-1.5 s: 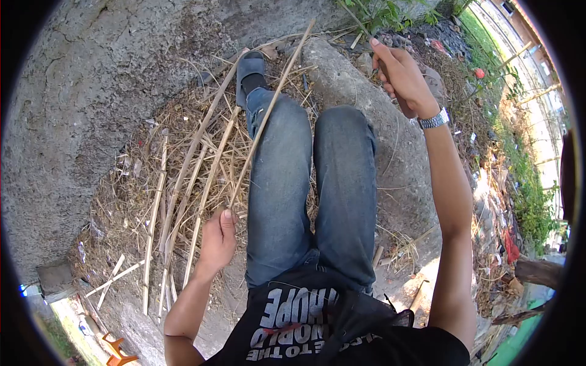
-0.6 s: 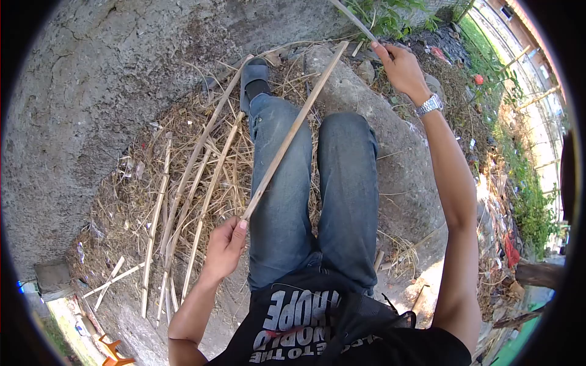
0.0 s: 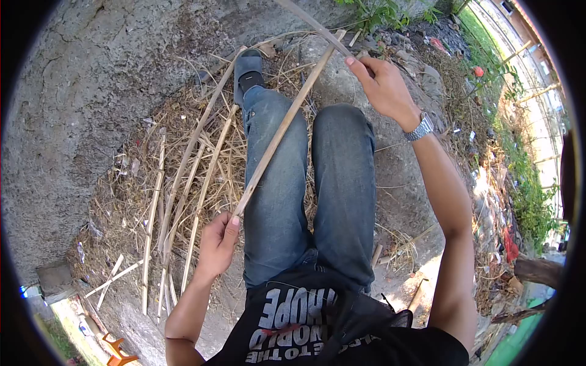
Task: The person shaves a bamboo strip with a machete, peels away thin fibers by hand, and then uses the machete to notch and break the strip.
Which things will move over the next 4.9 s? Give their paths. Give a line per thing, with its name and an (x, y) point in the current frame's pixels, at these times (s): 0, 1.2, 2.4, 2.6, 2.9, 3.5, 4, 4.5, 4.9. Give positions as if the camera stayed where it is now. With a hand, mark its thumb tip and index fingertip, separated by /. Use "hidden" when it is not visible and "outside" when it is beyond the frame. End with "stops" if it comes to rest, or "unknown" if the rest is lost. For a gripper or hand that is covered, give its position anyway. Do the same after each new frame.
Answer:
machete with wooden handle: (331, 39) (308, 54) (353, 40) (300, 49) (340, 42) (443, 33) (362, 52) (255, 181) (274, 111)
long flat bamboo strip: (274, 145) (273, 143) (28, 203) (88, 159) (232, 159) (301, 98) (287, 122) (266, 135) (289, 144)
right hand: (349, 57)/(360, 73) (334, 79)/(347, 90) (327, 98)/(348, 98) (268, 119)/(293, 111) (286, 96)/(304, 98) (394, 30)/(398, 26) (342, 88)/(357, 101) (280, 205)/(321, 188) (303, 139)/(343, 144)

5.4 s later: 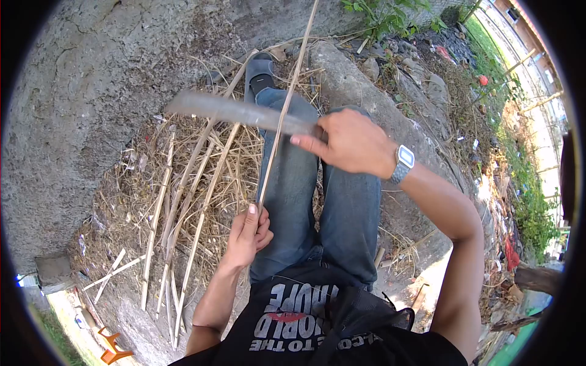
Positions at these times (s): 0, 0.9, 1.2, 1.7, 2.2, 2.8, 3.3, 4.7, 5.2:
machete with wooden handle: (273, 120) (279, 161) (348, 34) (418, 16) (443, 62) (441, 103) (430, 82) (294, 120) (292, 119)
long flat bamboo strip: (279, 128) (293, 125) (298, 123) (293, 121) (301, 108) (299, 112) (308, 121) (274, 137) (283, 141)
left hand: (252, 199)/(262, 221) (233, 228)/(235, 244) (222, 240)/(222, 253) (207, 238)/(207, 252) (211, 236)/(209, 251) (218, 241)/(218, 253) (234, 238)/(230, 245) (211, 239)/(214, 256) (213, 246)/(215, 263)
right hand: (296, 142)/(336, 142) (299, 173)/(326, 154) (364, 54)/(390, 72) (422, 29)/(437, 52) (446, 61)/(441, 79) (465, 106)/(454, 97) (430, 96)/(409, 99) (321, 131)/(351, 128) (318, 132)/(348, 132)

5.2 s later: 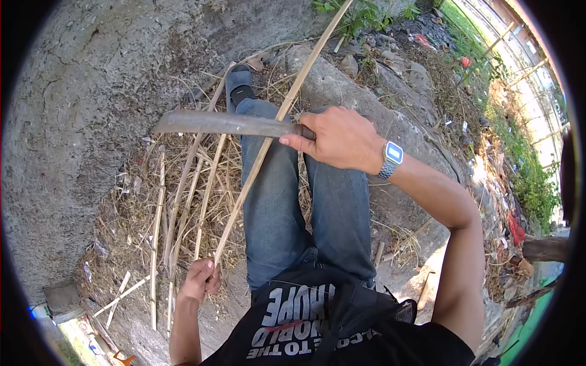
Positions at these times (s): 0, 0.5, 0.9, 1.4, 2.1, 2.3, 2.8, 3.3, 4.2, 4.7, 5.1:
machete with wooden handle: (264, 127) (290, 92) (293, 103) (350, 39) (318, 58) (304, 71) (300, 95) (282, 139) (346, 45) (361, 89) (293, 87)
long flat bamboo strip: (264, 149) (272, 153) (273, 147) (280, 142) (284, 155) (286, 153) (254, 175) (270, 186) (248, 167) (249, 183) (251, 185)
left hand: (208, 258)/(212, 273) (201, 269)/(205, 284) (198, 265)/(200, 280) (197, 253)/(197, 271) (208, 251)/(210, 258) (229, 224)/(221, 210) (229, 235)/(235, 258) (245, 238)/(246, 253) (232, 241)/(236, 254) (228, 239)/(237, 263) (231, 235)/(240, 259)
right hand: (288, 136)/(320, 132) (314, 104)/(346, 110) (327, 103)/(354, 106) (370, 60)/(387, 77) (340, 84)/(354, 97) (332, 97)/(347, 107) (330, 115)/(349, 115) (308, 151)/(335, 141) (359, 53)/(357, 82) (375, 75)/(379, 87) (323, 125)/(343, 123)

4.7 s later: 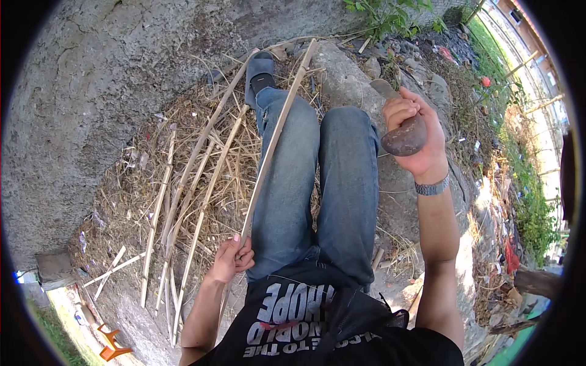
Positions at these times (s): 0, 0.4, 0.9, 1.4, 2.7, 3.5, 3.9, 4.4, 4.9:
machete with wooden handle: (392, 96) (324, 83) (283, 92) (303, 57) (328, 70) (330, 80) (340, 87) (358, 93) (392, 86)
long flat bamboo strip: (263, 174) (265, 176) (255, 176) (258, 176) (271, 163) (276, 163) (274, 168) (290, 160) (304, 153)
thin curled bamboo fiber: hidden hidden hidden hidden hidden hidden (339, 119) (308, 178) (278, 234)
left hand: (235, 229)/(240, 253) (238, 225)/(244, 250) (235, 215)/(243, 240) (232, 227)/(238, 252) (250, 206)/(252, 221) (252, 216)/(247, 195) (191, 264)/(188, 253) (224, 217)/(218, 215) (254, 192)/(242, 193)
right hand: (408, 84)/(410, 97) (349, 126)/(369, 127) (302, 109)/(331, 106) (325, 73)/(352, 84) (348, 87)/(365, 106) (349, 99)/(365, 119) (356, 107)/(367, 126) (372, 120)/(376, 142) (396, 103)/(397, 124)

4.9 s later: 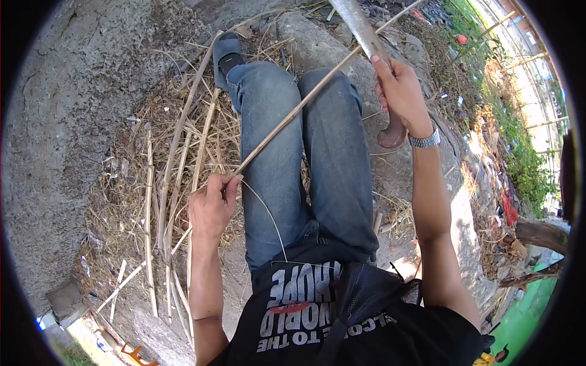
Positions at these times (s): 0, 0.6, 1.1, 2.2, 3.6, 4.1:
machete with wooden handle: (368, 40) (325, 72) (293, 111) (358, 21) (327, 48) (257, 150)
long flat bamboo strip: (284, 123) (294, 120) (313, 104) (270, 99) (285, 113) (229, 177)
thin curled bamboo fiber: (270, 215) (277, 208) (284, 201) (274, 189) hidden hidden
left hand: (236, 174)/(224, 178) (251, 164)/(238, 166) (276, 143)/(261, 145) (233, 164)/(242, 176) (271, 168)/(276, 164) (220, 207)/(229, 229)
right hand: (375, 56)/(379, 79) (349, 95)/(357, 111) (326, 133)/(338, 142) (372, 50)/(366, 77) (310, 92)/(319, 96) (310, 143)/(288, 122)

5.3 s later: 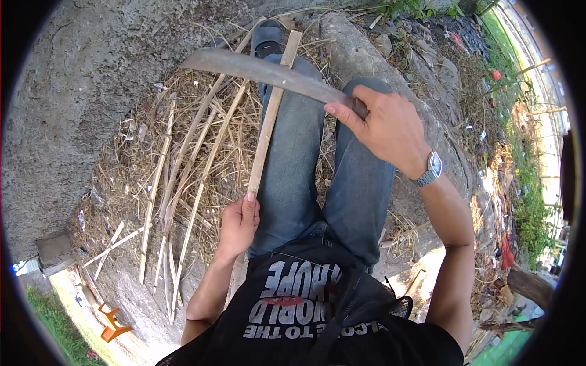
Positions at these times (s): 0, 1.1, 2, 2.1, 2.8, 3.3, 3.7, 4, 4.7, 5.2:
machete with wooden handle: (298, 83) (282, 110) (293, 80) (305, 44) (377, 35) (403, 47) (418, 52) (469, 57) (455, 78) (426, 84)
long flat bamboo strip: (257, 169) (272, 180) (269, 172) (267, 175) (102, 190) (115, 127) (137, 113) (272, 37) (409, 209) (409, 209)
left hand: (250, 193)/(256, 215) (260, 203)/(263, 227) (259, 194)/(263, 217) (259, 198)/(263, 219) (109, 189)/(129, 179) (91, 170)/(91, 152) (108, 194)/(111, 178) (278, 33)/(302, 27) (190, 133)/(192, 129) (211, 186)/(195, 180)
right hand: (331, 108)/(365, 110) (311, 124)/(346, 111) (317, 102)/(352, 92) (324, 76)/(356, 71) (391, 53)/(397, 89) (410, 77)/(403, 107) (401, 88)/(404, 105) (403, 126)/(420, 131) (421, 126)/(424, 133) (406, 131)/(412, 135)

